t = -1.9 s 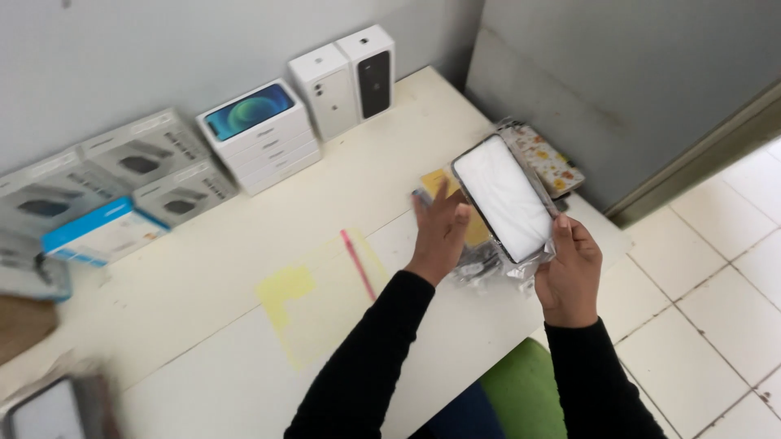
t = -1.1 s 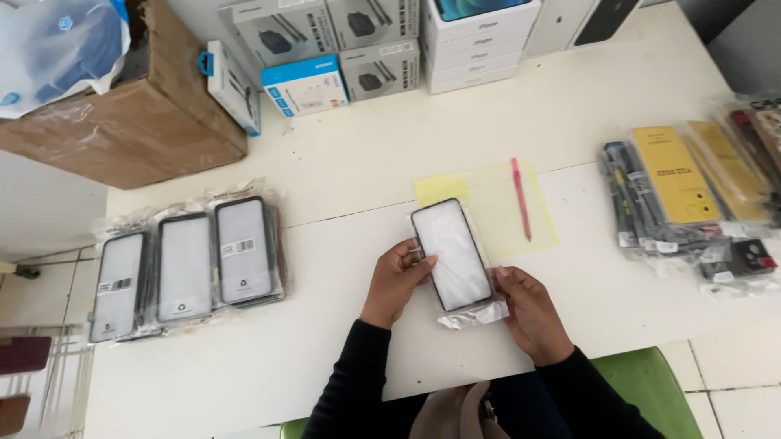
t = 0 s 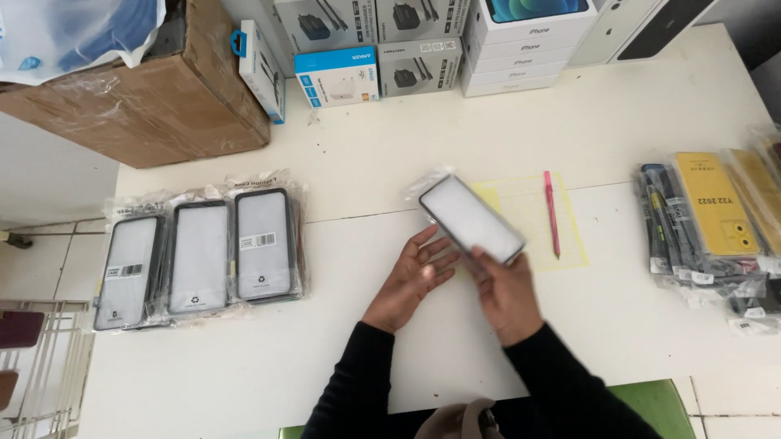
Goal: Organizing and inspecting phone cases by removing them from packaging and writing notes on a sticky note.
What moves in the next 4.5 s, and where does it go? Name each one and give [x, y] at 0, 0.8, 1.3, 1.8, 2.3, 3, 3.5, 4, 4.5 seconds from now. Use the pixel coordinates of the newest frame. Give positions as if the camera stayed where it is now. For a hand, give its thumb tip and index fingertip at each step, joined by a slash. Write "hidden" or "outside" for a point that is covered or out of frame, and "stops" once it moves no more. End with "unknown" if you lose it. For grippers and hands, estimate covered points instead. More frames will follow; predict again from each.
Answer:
blue Stitch phone case: [471, 223] [426, 239] [426, 236] [440, 278] [498, 320] [493, 275] [470, 240] [468, 235] [474, 241]
clear plastic sleeve: [465, 219] [424, 235] [422, 230] [407, 223] [413, 246] [391, 235] stops
white foam insert sheet: [471, 223] [426, 239] [426, 236] [440, 278] [498, 320] [493, 275] [470, 240] [470, 233] [479, 236]
left hand: [431, 268]/[435, 227] [431, 246]/[424, 215] [430, 252]/[417, 207] [420, 243]/[407, 203] [390, 239]/[378, 202] [435, 260]/[413, 220] [465, 259]/[460, 233] [456, 256]/[453, 275] [460, 258]/[470, 239]
right hand: [469, 241]/[494, 237] [454, 308]/[456, 303] [461, 277]/[485, 277] [467, 305]/[473, 280] [533, 337]/[522, 310] [524, 306]/[523, 280] [491, 271]/[507, 244] [469, 275]/[477, 249] [492, 265]/[494, 246]

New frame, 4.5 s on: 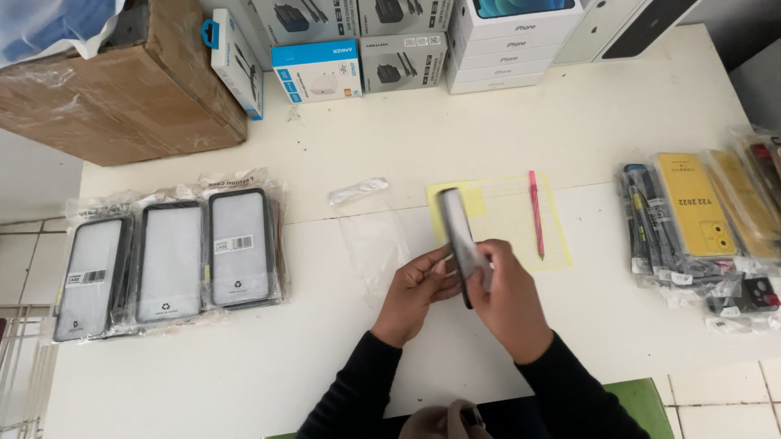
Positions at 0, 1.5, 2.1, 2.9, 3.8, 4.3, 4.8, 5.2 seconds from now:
blue Stitch phone case: [459, 246] [446, 251] [458, 252] [463, 256] [441, 240] [437, 237] [446, 243] [448, 242]
white foam insert sheet: [464, 241] [488, 243] [461, 252] [466, 256] [475, 240] [463, 272] [456, 239] [453, 242]
left hand: [444, 265]/[455, 244] [440, 275]/[435, 237] [448, 279]/[445, 241] [448, 281]/[448, 243] [434, 266]/[431, 231] [432, 266]/[430, 229] [437, 269]/[436, 232] [437, 269]/[438, 234]
right hand: [477, 271]/[479, 252] [499, 273]/[516, 245] [473, 274]/[491, 253] [487, 215]/[490, 201] [523, 265]/[537, 265] [481, 333]/[482, 335] [463, 292]/[459, 291] [448, 301]/[446, 296]

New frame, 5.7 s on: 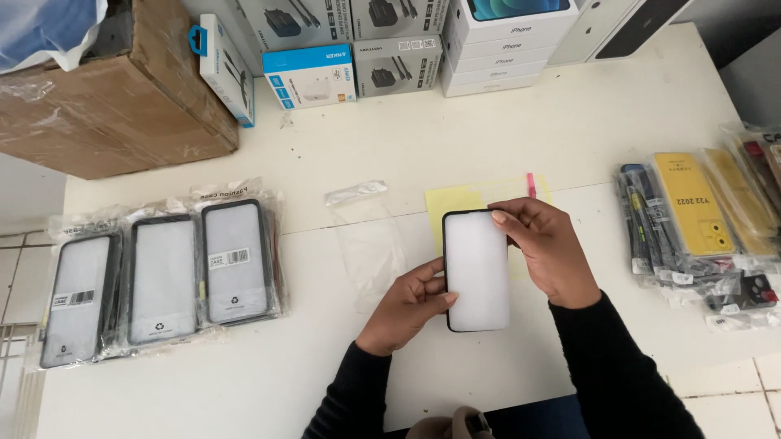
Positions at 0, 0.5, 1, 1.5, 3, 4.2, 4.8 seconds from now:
blue Stitch phone case: [475, 270] [471, 265] [473, 264] [495, 270] [438, 234] [409, 235] [409, 235]
clear plastic sleeve: [366, 244] [366, 244] [366, 244] [366, 244] [366, 244] [449, 253] [526, 355]
white foam insert sheet: [477, 271] [472, 265] [473, 264] [494, 270] hidden hidden hidden
left hand: [459, 295]/[461, 253] [456, 290]/[455, 247] [455, 290]/[457, 248] [479, 338]/[435, 266] [436, 258]/[405, 215] [372, 303]/[392, 271] [470, 395]/[421, 327]
right hand: [493, 217]/[492, 208] [490, 267]/[488, 261] [492, 304]/[490, 283] [505, 326]/[525, 307] [458, 262]/[471, 223] [613, 235]/[531, 201] [577, 342]/[543, 328]

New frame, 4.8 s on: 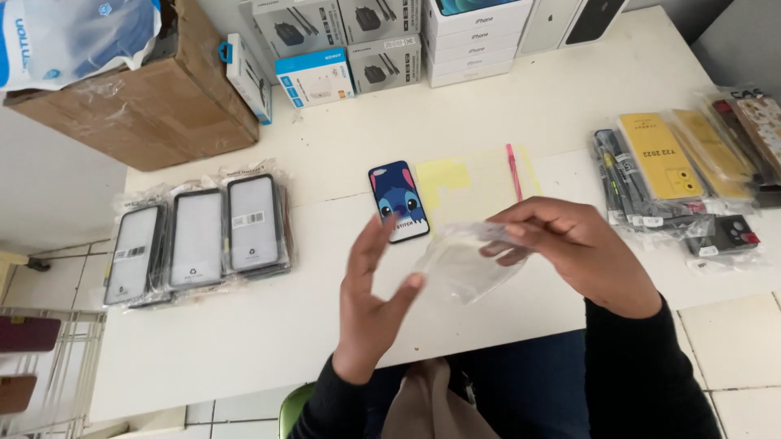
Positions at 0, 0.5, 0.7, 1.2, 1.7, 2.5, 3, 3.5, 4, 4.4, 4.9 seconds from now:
clear plastic sleeve: [476, 256] [469, 306] [472, 283] [426, 252] [370, 226] [363, 225] stops
pink pen: [515, 174] [515, 174] [515, 174] [515, 174] [515, 174] [512, 161] [510, 147] [515, 156] [505, 162] stops
left hand: [421, 276]/[377, 218] [427, 251]/[423, 237] [404, 235]/[383, 196] [402, 227]/[396, 206] [365, 223]/[340, 186] [499, 278]/[469, 220] [511, 259]/[479, 213] [509, 246]/[473, 202] stops
right hand: [507, 229]/[485, 228] [520, 252]/[501, 211] [492, 255]/[497, 246] [462, 288]/[481, 257] [448, 270]/[456, 253] [521, 180]/[519, 175] [480, 158]/[494, 155] [472, 156]/[485, 160] [470, 160]/[488, 173] stops

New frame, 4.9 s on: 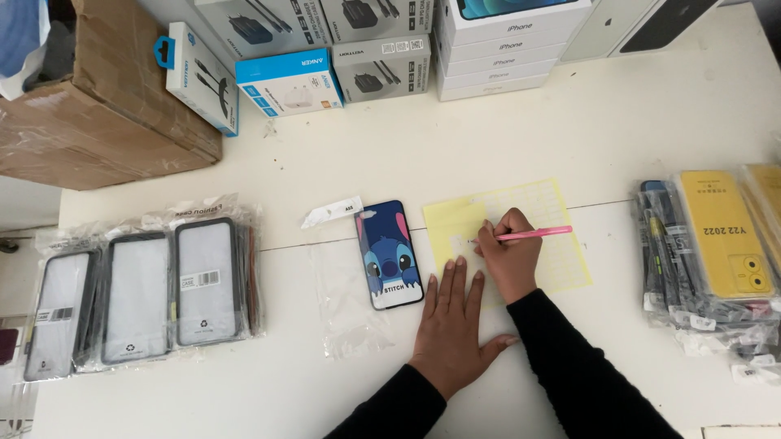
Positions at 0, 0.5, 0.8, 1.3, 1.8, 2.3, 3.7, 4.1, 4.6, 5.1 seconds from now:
pink pen: [522, 235] [525, 235] [529, 236] [528, 228] [513, 202] stops
small white label sticker: hidden [472, 240] [472, 240] [472, 240] [472, 240] [472, 240] [472, 240] [475, 240] [476, 238] [443, 202]
left hand: [516, 335]/[479, 272] [517, 335]/[479, 272] [516, 334]/[479, 272] [516, 338]/[477, 273] [516, 336]/[477, 272] [517, 336]/[478, 272] [516, 336]/[478, 272] [516, 337]/[478, 273] [515, 336]/[478, 274] [477, 327]/[468, 286]
right hand: [484, 221]/[502, 243] [487, 222]/[505, 243] [491, 220]/[504, 241] [517, 250]/[533, 232] [474, 252]/[480, 234] [474, 252]/[480, 239] [473, 252]/[479, 238] [479, 237]/[482, 242] [485, 234]/[490, 237] [444, 193]/[446, 196]

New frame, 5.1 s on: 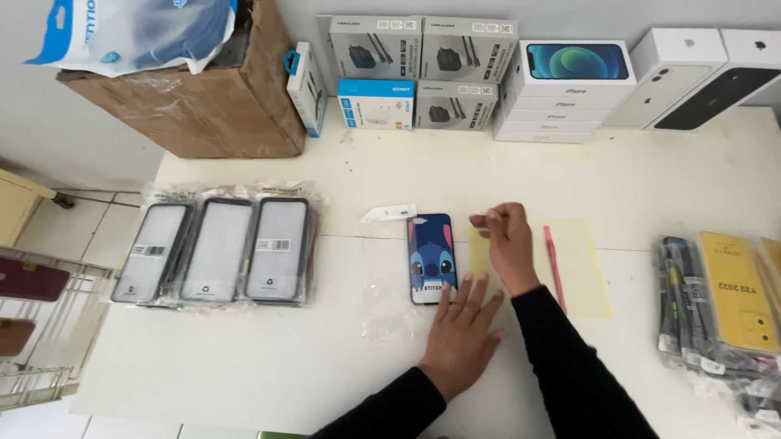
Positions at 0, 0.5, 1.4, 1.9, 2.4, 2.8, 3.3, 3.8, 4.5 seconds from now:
blue Stitch phone case: [432, 259] [432, 259] [437, 287] [454, 275] [475, 269] [475, 269] [476, 273] [477, 278] [466, 274]
small white label sticker: [492, 217] [435, 213] [465, 227] [497, 204] [504, 222] [504, 220] [504, 225] [502, 232] [486, 224]
left hand: [504, 331]/[502, 293] [431, 308]/[415, 275] [443, 309]/[412, 265] [446, 275]/[444, 268] [474, 267]/[472, 262] [472, 268]/[471, 265] [476, 274]/[469, 275] [477, 279]/[465, 284] [466, 268]/[451, 279]
right hand: [492, 211]/[492, 215] [443, 212]/[445, 215] [469, 221]/[469, 227] [511, 203]/[510, 209] [518, 219]/[516, 229] [519, 217]/[513, 227] [517, 221]/[517, 212] [515, 225]/[515, 229] [469, 312]/[463, 292]

